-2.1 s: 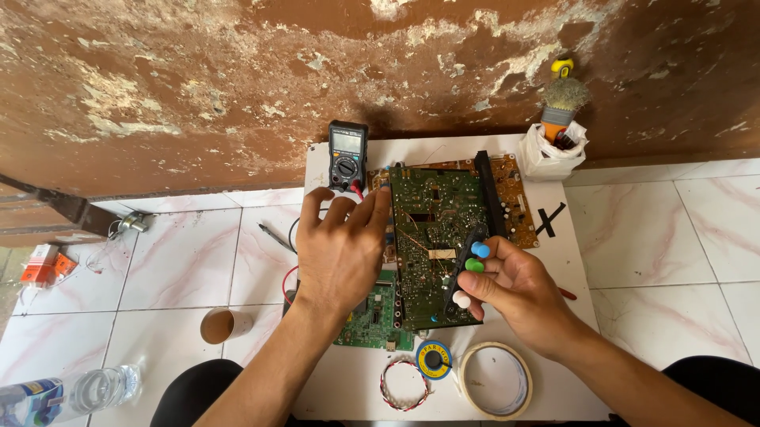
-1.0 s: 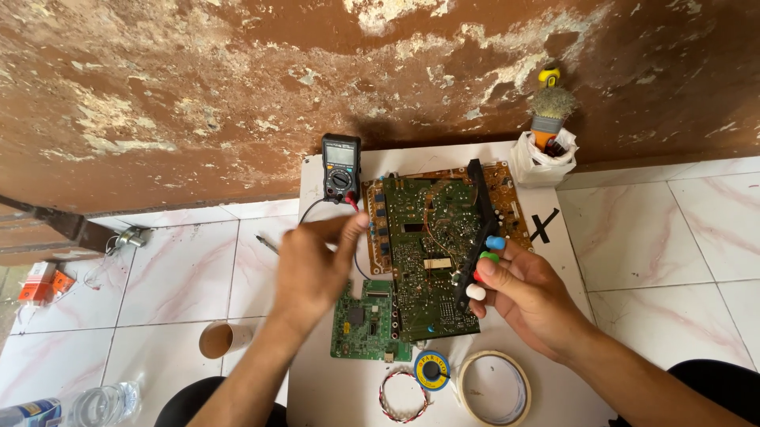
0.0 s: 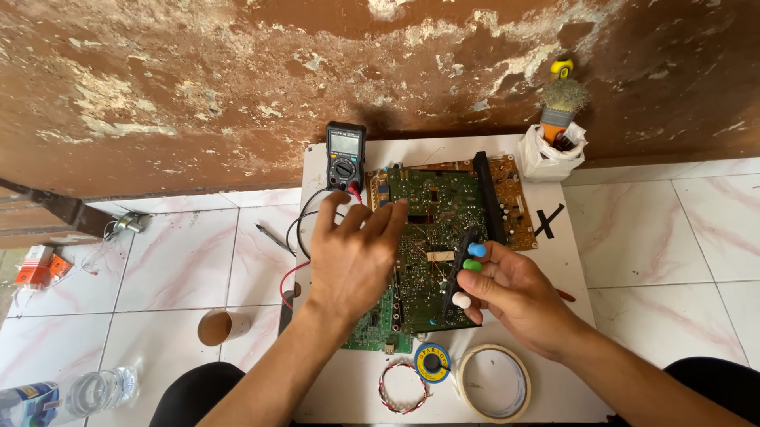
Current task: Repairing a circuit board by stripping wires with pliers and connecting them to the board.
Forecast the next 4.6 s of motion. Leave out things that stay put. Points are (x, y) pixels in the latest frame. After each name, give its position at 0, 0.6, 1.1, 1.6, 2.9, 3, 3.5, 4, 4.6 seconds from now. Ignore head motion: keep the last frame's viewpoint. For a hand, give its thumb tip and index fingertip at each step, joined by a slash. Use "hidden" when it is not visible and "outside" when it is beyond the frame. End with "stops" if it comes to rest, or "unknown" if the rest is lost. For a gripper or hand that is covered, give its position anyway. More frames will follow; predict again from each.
black terminal strip with colored knobs and attached wire: (464, 272) (479, 264) (461, 280) (462, 272) (461, 267) (463, 266) (471, 268) (463, 273) (455, 278)
left hand: (384, 224)/(396, 196) (385, 213)/(365, 175) (433, 265)/(435, 250) (396, 239)/(409, 207) (412, 248)/(412, 211) (414, 244)/(420, 203) (447, 260)/(452, 247) (413, 250)/(411, 253) (400, 249)/(407, 233)
right hand: (468, 281)/(458, 266) (483, 267)/(477, 255) (460, 288)/(453, 270) (464, 278)/(459, 261) (466, 271)/(460, 260) (470, 269)/(465, 256) (488, 257)/(471, 268) (479, 262)/(467, 269) (463, 273)/(455, 277)

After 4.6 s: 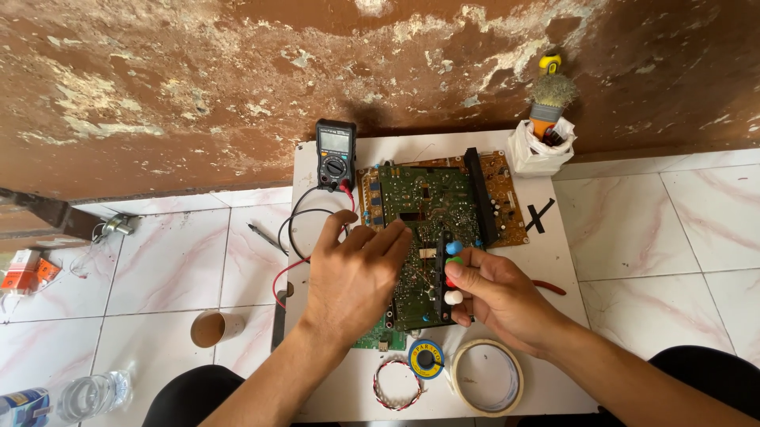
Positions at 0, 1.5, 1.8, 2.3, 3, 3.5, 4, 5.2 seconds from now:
black terminal strip with colored knobs and attached wire: (445, 275) (450, 272) (454, 265) (454, 270) (454, 272) (457, 270) stops
left hand: (389, 247)/(396, 231) (395, 273)/(416, 256) (426, 273)/(391, 207) (427, 251)/(412, 241) (392, 273)/(435, 250) (383, 286)/(447, 237) (423, 247)/(430, 260) (439, 290)/(441, 239)
right hand: (453, 270)/(446, 274) (462, 258)/(449, 274) (467, 255)/(454, 262) (451, 281)/(450, 264) (465, 265)/(450, 266) (470, 262)/(448, 259) (455, 293)/(464, 256) (471, 271)/(450, 251)

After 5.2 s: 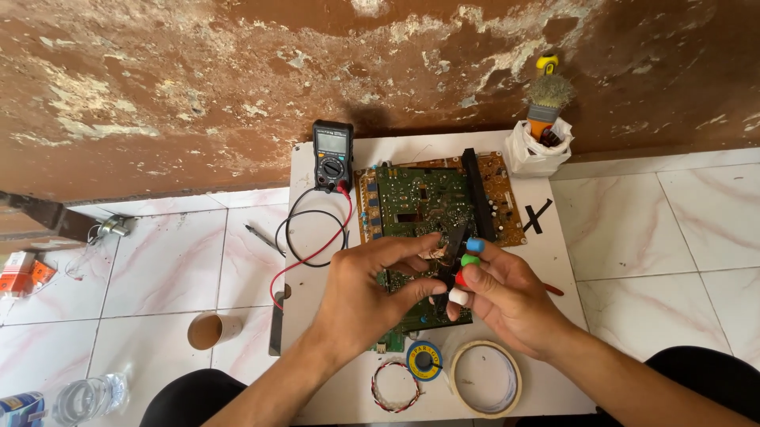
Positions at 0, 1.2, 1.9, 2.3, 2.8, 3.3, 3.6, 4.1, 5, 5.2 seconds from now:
left hand: (436, 292)/(438, 240) (420, 265)/(425, 252) (418, 253)/(418, 223) (439, 268)/(430, 233) (438, 271)/(435, 241) (417, 248)/(414, 225) (425, 257)/(424, 243) (426, 260)/(424, 226) (421, 254)/(430, 262) (443, 286)/(435, 235)
right hand: (469, 272)/(448, 252) (457, 276)/(445, 257) (469, 266)/(452, 251) (465, 269)/(450, 254) (462, 270)/(447, 253) (468, 268)/(455, 251) (461, 272)/(449, 253) (474, 255)/(447, 254) (481, 248)/(453, 263) (485, 247)/(456, 267)

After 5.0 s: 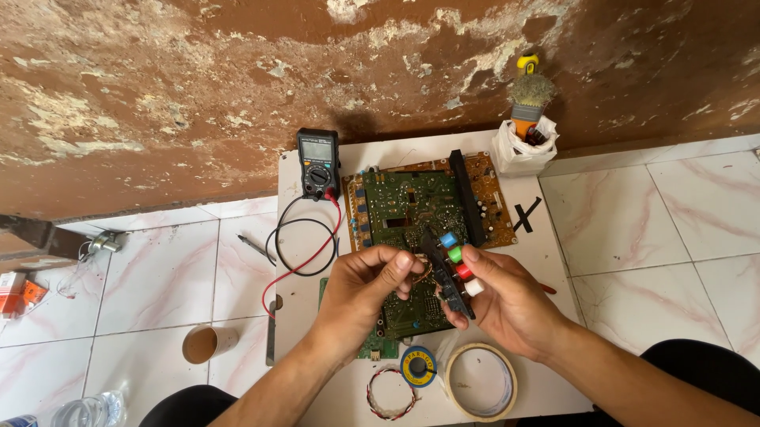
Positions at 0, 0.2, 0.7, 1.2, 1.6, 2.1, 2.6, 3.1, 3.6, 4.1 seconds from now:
black terminal strip with colored knobs and attached wire: (450, 270) (453, 270) (452, 270) (448, 281) (443, 290) (446, 277) (443, 282) (453, 270) (500, 236) (600, 243)
left hand: (409, 262)/(419, 269) (430, 294)/(422, 242) (418, 282)/(419, 264) (425, 293)/(429, 261) (427, 301)/(430, 277) (416, 306)/(424, 235) (417, 294)/(423, 274) (283, 221)/(258, 174) (131, 238)/(121, 228) (257, 330)/(242, 318)
right hand: (469, 253)/(443, 269) (473, 252)/(446, 273) (471, 250)/(451, 276) (459, 261)/(439, 274) (456, 272)/(435, 268) (462, 256)/(447, 273) (455, 263)/(436, 270) (468, 258)/(447, 255) (497, 263)/(493, 217) (579, 270)/(617, 211)

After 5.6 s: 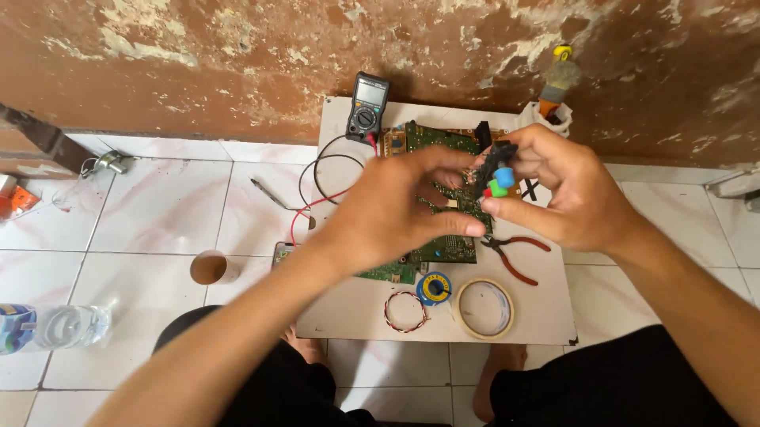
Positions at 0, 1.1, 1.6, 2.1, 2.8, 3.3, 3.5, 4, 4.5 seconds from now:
black terminal strip with colored knobs and attached wire: (494, 174) (506, 205) (511, 190) (515, 178) (503, 174) (480, 176) (465, 173) (463, 177) (422, 146)
left hand: (477, 239)/(474, 166) (442, 182)/(445, 178) (438, 178)/(442, 173) (454, 148)/(469, 164) (468, 187)/(482, 162) (466, 181)/(479, 170) (454, 181)/(460, 169) (473, 193)/(463, 172) (439, 151)/(429, 139)
right hand: (497, 213)/(495, 159) (505, 220)/(486, 195) (492, 209)/(500, 169) (498, 197)/(519, 162) (497, 195)/(506, 169) (513, 175)/(505, 178) (500, 188)/(485, 196) (490, 200)/(483, 208) (517, 182)/(511, 182)

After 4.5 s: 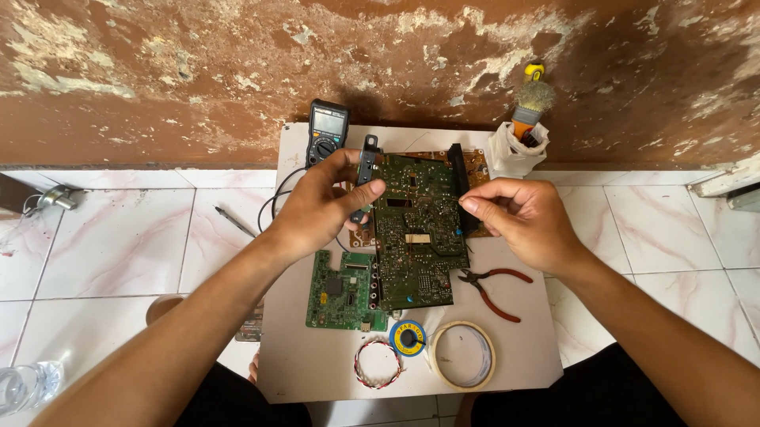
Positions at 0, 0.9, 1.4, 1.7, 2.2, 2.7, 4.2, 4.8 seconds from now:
black terminal strip with colored knobs and attached wire: (365, 176) (334, 155) (318, 148) (376, 192) (418, 220) (441, 246) (417, 250) (420, 252)
left hand: (382, 183)/(374, 165) (345, 150)/(354, 160) (327, 148)/(334, 159) (389, 195)/(380, 178) (427, 229)/(420, 184) (440, 258)/(437, 226) (418, 243)/(439, 223) (429, 254)/(447, 239)
right hand: (471, 206)/(466, 206) (478, 207)/(476, 204) (505, 194)/(503, 195) (461, 218)/(449, 189) (450, 235)/(444, 238) (457, 225)/(446, 230) (450, 235)/(435, 233) (464, 218)/(447, 218)

